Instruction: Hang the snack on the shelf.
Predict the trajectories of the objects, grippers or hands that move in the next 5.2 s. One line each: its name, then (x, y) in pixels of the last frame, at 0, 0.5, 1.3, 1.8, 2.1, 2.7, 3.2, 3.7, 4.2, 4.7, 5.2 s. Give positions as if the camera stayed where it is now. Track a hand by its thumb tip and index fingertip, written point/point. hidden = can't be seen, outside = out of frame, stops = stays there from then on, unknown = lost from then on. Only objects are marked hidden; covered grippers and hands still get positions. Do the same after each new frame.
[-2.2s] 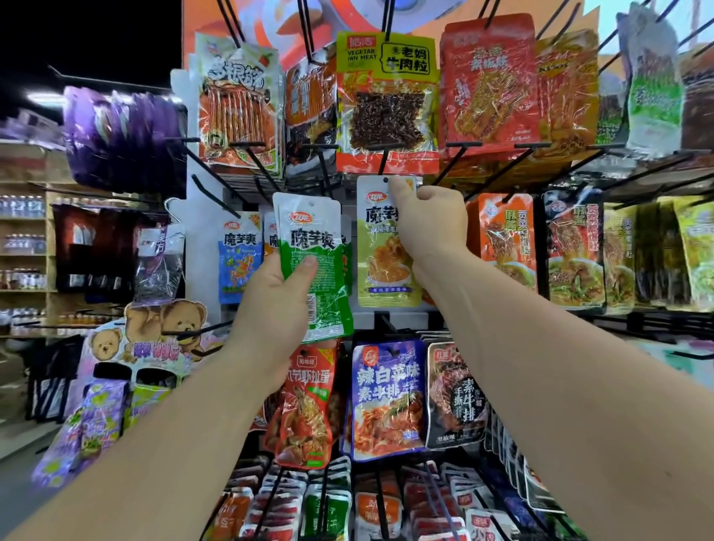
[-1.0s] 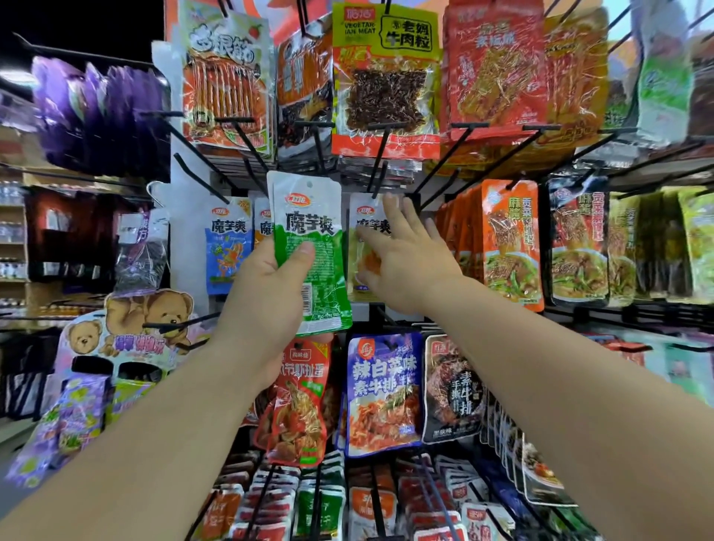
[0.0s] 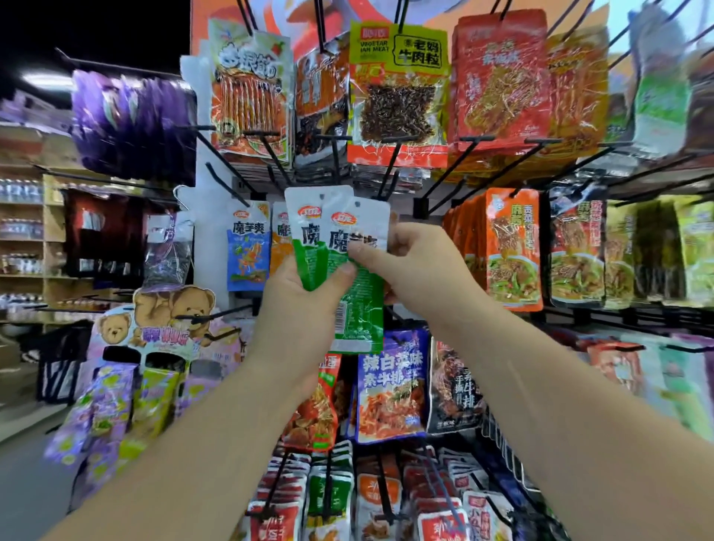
green konjac snack packet: (357, 274) (408, 267) (328, 226) (325, 228) (327, 241) (324, 246) (320, 246) (326, 260) (326, 260) hidden hidden
green konjac snack packet: (312, 240) (279, 263) (238, 255) (235, 256) (242, 257) (245, 257) (244, 258) (286, 237) (352, 267) (337, 226) (333, 227)
left hand: (348, 263)/(345, 243) (279, 244)/(263, 225) (236, 245)/(240, 229) (235, 248)/(245, 240) (240, 249)/(252, 241) (243, 250)/(255, 238) (245, 250)/(256, 240) (284, 235)/(297, 242) (288, 247)/(313, 261) (256, 285)/(235, 317) (252, 285)/(231, 318)
right hand: (345, 244)/(362, 262) (401, 243)/(394, 241) (348, 166)/(348, 194) (348, 179)/(364, 185) (345, 190)/(360, 207) (320, 266)/(319, 218) (315, 268)/(320, 223) (336, 158)/(300, 196) (344, 205)/(333, 217) (343, 168)/(343, 191) (341, 174)/(354, 179)

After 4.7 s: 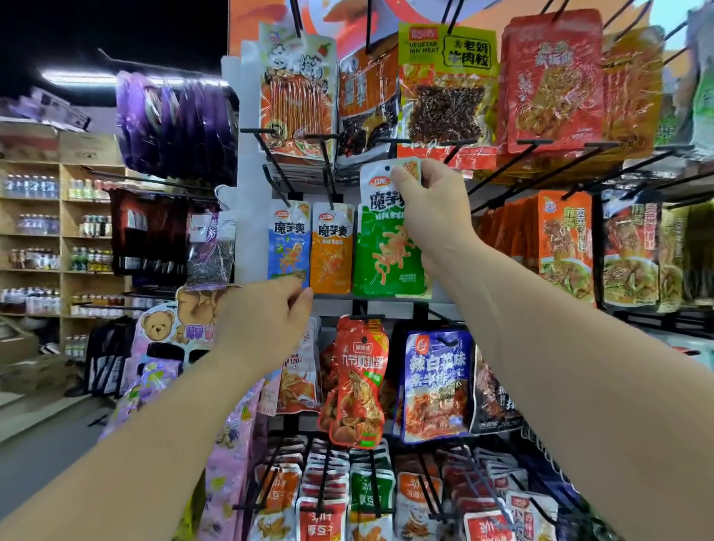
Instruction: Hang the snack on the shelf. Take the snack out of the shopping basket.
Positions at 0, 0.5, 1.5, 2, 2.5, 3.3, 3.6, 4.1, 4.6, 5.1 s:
green konjac snack packet: (392, 228) (387, 229) (379, 245) (374, 245) (392, 248) hidden hidden hidden hidden hidden
left hand: (311, 285)/(292, 317) (306, 286)/(289, 318) (308, 286)/(291, 315) (307, 288)/(287, 316) (331, 288)/(316, 283) outside outside unknown
right hand: (399, 169)/(398, 193) (394, 175)/(413, 181) (375, 253)/(381, 216) (363, 275)/(364, 221) (351, 308)/(349, 248) outside outside outside outside outside

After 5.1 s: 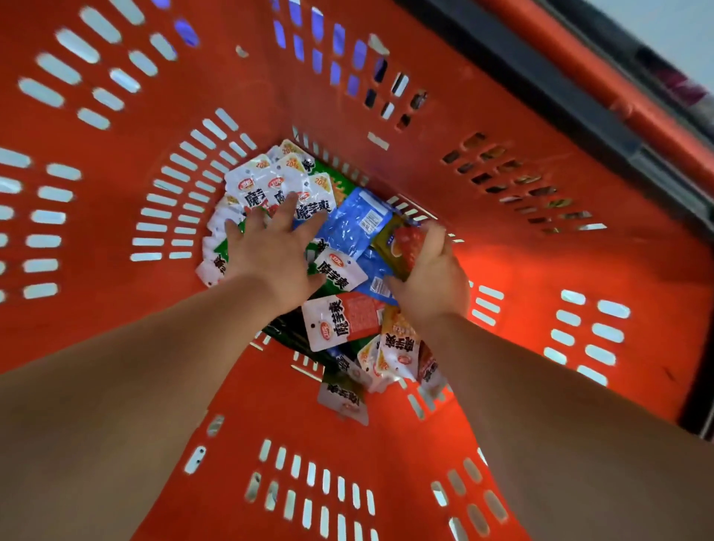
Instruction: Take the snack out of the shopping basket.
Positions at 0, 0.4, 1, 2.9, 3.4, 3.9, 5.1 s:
bunch of assorted snack packets: (351, 245) (351, 245) (309, 280) (332, 257) (348, 255) (305, 257) (305, 249)
red konjac snack packet: (341, 319) (341, 319) (341, 319) (341, 319) (341, 319) (341, 319) (333, 277)
green konjac snack packet: hidden hidden hidden hidden (412, 277) (412, 277) (377, 235)
left hand: (328, 274)/(322, 205) (324, 255)/(326, 215) (292, 289)/(306, 265) (314, 277)/(317, 251) (371, 216)/(321, 213) (315, 242)/(304, 213) (317, 232)/(296, 204)
right hand: (386, 277)/(423, 229) (417, 287)/(407, 234) (362, 311)/(328, 261) unknown

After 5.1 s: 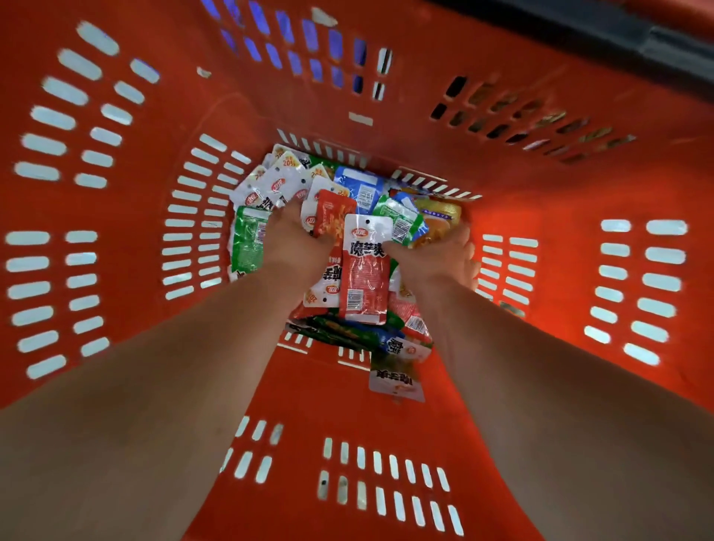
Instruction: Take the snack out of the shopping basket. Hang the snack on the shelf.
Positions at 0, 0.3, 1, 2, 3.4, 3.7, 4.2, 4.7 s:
bunch of assorted snack packets: (331, 248) (328, 242) (352, 242) hidden hidden hidden hidden hidden
red konjac snack packet: (365, 269) (362, 264) (417, 259) hidden hidden hidden hidden hidden
left hand: (339, 229)/(313, 205) (333, 228)/(311, 203) (385, 232)/(375, 194) unknown
right hand: (387, 239)/(465, 226) (371, 234)/(409, 228) (390, 236)/(421, 185) unknown

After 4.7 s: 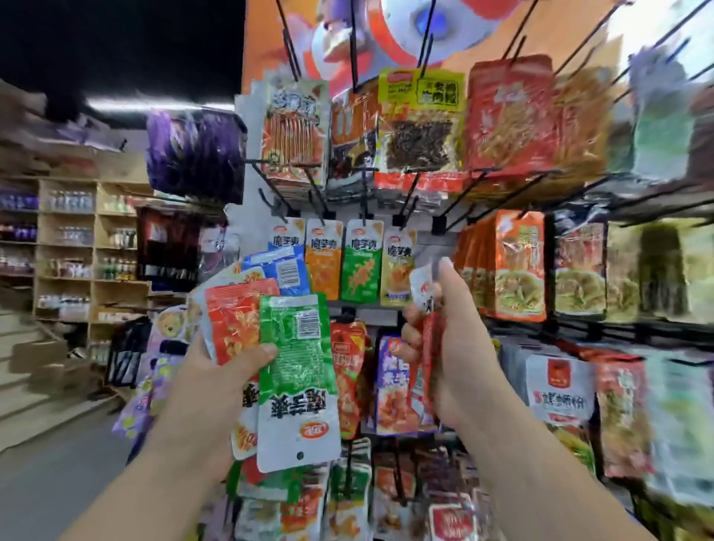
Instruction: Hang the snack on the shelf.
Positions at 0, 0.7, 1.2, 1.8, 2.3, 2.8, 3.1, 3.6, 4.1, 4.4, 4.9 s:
bunch of assorted snack packets: (266, 363) (360, 287) (357, 291) (362, 301) (362, 302) (359, 303) (359, 297) (359, 298) (359, 301) (357, 300) (348, 287)
red konjac snack packet: (425, 338) (504, 248) (496, 250) (488, 255) (482, 254) (474, 260) (472, 261) (453, 266) (439, 270) (434, 268) (427, 264)
green konjac snack packet: (298, 382) (386, 305) (380, 305) (381, 315) (381, 315) (377, 316) (377, 312) (375, 309) (374, 310) (373, 311) (372, 301)
left hand: (272, 347)/(263, 326) (375, 275)/(361, 247) (370, 277)/(357, 251) (390, 273)/(354, 240) (376, 283)/(365, 255) (374, 282)/(352, 249) (372, 280)/(360, 256) (372, 278)/(364, 256) (370, 279)/(362, 258) (369, 278)/(361, 258) (362, 274)/(351, 248)
right hand: (429, 269)/(421, 296) (484, 209)/(491, 217) (472, 210)/(483, 195) (486, 205)/(484, 203) (476, 205)/(483, 206) (458, 247)/(477, 220) (448, 277)/(457, 240) (441, 285)/(436, 242) (458, 295)/(440, 257) (450, 285)/(435, 254) (435, 241)/(439, 252)

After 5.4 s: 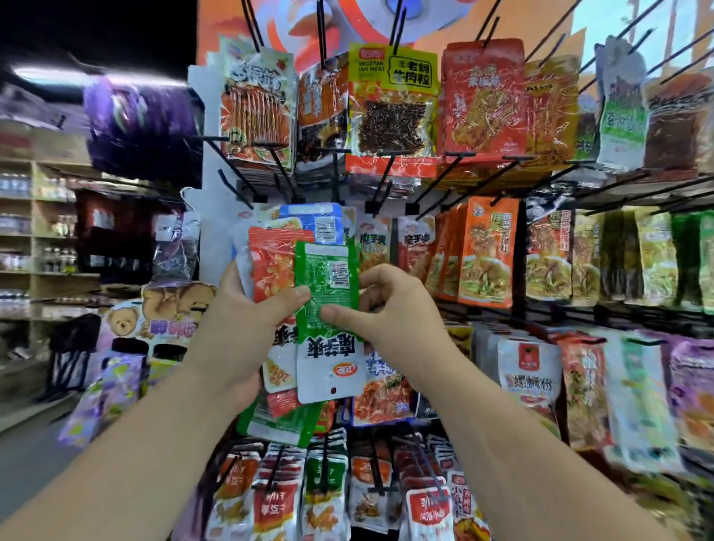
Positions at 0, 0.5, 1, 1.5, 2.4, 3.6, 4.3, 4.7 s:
bunch of assorted snack packets: (290, 315) (262, 338) (239, 332) (256, 314) (222, 272) (233, 286) (232, 287) (219, 269)
green konjac snack packet: (329, 320) (351, 318) (335, 295) (366, 276) (335, 232) (327, 244) (327, 247) (317, 259)
left hand: (309, 284)/(287, 247) (282, 313)/(264, 286) (258, 295)/(236, 272) (273, 283)/(255, 261) (232, 254)/(223, 229) (243, 265)/(232, 238) (242, 265)/(230, 237) (231, 247)/(217, 223)
right hand: (318, 306)/(354, 288) (351, 292)/(347, 299) (367, 277)/(353, 265) (364, 270)/(388, 251) (343, 189)/(361, 208) (323, 265)/(322, 212) (313, 277)/(324, 222) (286, 209)/(296, 206)

